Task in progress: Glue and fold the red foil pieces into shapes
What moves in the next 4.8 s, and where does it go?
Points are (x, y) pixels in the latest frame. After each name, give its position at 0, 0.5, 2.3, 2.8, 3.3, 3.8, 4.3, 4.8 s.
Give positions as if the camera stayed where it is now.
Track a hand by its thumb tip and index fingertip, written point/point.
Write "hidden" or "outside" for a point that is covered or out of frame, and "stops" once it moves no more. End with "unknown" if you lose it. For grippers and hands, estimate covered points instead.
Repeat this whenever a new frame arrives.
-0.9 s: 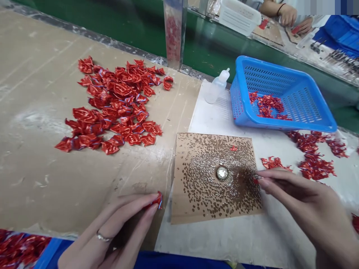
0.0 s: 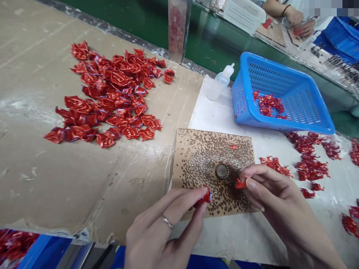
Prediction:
large red foil piece: (205, 197) (218, 193) (302, 193) hidden hidden hidden hidden hidden
small red foil piece: (241, 183) (254, 176) (311, 193) hidden hidden hidden hidden hidden
large red foil piece: hidden hidden hidden hidden (143, 177) (147, 179) (157, 194) hidden
small red foil piece: hidden hidden (273, 190) (273, 188) (274, 195) (272, 191) (226, 172) (239, 175)
left hand: (196, 202)/(206, 191) (211, 198)/(220, 198) unknown
right hand: (242, 176)/(240, 176) (257, 176)/(260, 179) (305, 193)/(317, 201) (284, 197)/(274, 190) (279, 202)/(273, 195) (272, 198)/(265, 188) (230, 170)/(221, 167) (239, 172)/(235, 166)

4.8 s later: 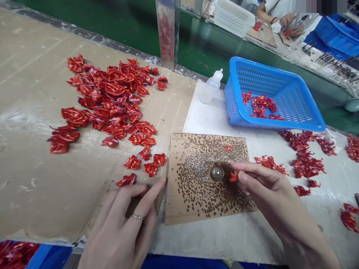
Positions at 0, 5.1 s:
right hand: (232, 173)/(228, 168) (226, 172)/(222, 181)

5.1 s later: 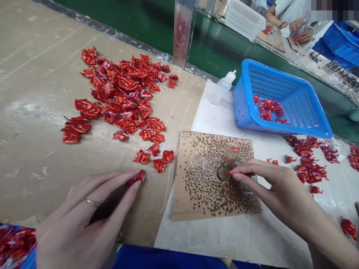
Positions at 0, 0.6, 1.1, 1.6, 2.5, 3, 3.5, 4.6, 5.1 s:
large red foil piece: hidden hidden (194, 196) (224, 202) (223, 202) (224, 208) (232, 210) (241, 209) (310, 206)
small red foil piece: (229, 173) (225, 173) (241, 186) (238, 204) (232, 203) (231, 208) (242, 213) (248, 207) (319, 209)
right hand: (234, 172)/(229, 180) (229, 170)/(233, 183) (242, 182)/(242, 196) (240, 199)/(240, 215) (230, 197)/(233, 213) (229, 206)/(234, 223) (246, 209)/(244, 228) (248, 213)/(246, 207) (322, 212)/(317, 211)

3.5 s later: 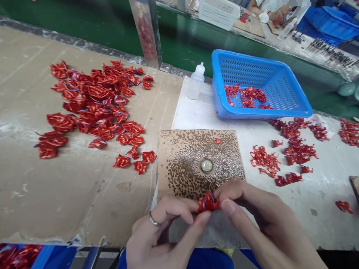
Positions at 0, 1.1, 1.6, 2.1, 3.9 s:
large red foil piece: (208, 203) (221, 200) (301, 187) hidden hidden
small red foil piece: (217, 203) (228, 197) (309, 189) hidden hidden
large red foil piece: (140, 167) (140, 167) (140, 167) (140, 167) (131, 188)
right hand: (217, 199)/(217, 218) (229, 203)/(224, 198) (310, 192)/(308, 192) (264, 174)/(258, 170) (260, 171)/(257, 171)

